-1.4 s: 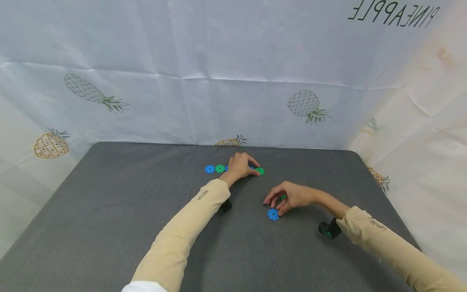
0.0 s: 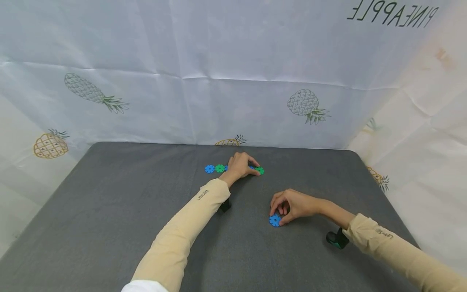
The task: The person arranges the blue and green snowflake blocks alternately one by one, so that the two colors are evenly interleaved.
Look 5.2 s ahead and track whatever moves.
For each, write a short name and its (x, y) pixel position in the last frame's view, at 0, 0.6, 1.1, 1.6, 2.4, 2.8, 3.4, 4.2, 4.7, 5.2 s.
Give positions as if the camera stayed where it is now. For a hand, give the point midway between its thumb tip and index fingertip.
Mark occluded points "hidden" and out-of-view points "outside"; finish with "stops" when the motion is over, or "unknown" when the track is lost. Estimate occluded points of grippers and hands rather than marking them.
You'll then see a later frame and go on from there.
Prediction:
blue snowflake block: (275, 220) (275, 208) (275, 193) (277, 181) (277, 172) (273, 170) (270, 172) stops
right hand: (275, 223) (276, 211) (278, 196) (280, 184) (280, 174) (276, 170) (273, 173) stops

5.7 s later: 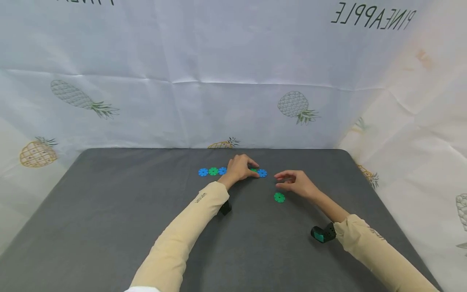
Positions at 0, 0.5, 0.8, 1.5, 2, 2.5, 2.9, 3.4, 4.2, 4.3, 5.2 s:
green snowflake block: (279, 197) (279, 197) (279, 197) (280, 202) (280, 201) (280, 196) (281, 189) (278, 179) (275, 173) stops
right hand: (278, 183) (284, 197) (282, 200) (280, 201) (280, 201) (281, 196) (282, 188) (280, 179) (276, 172) stops

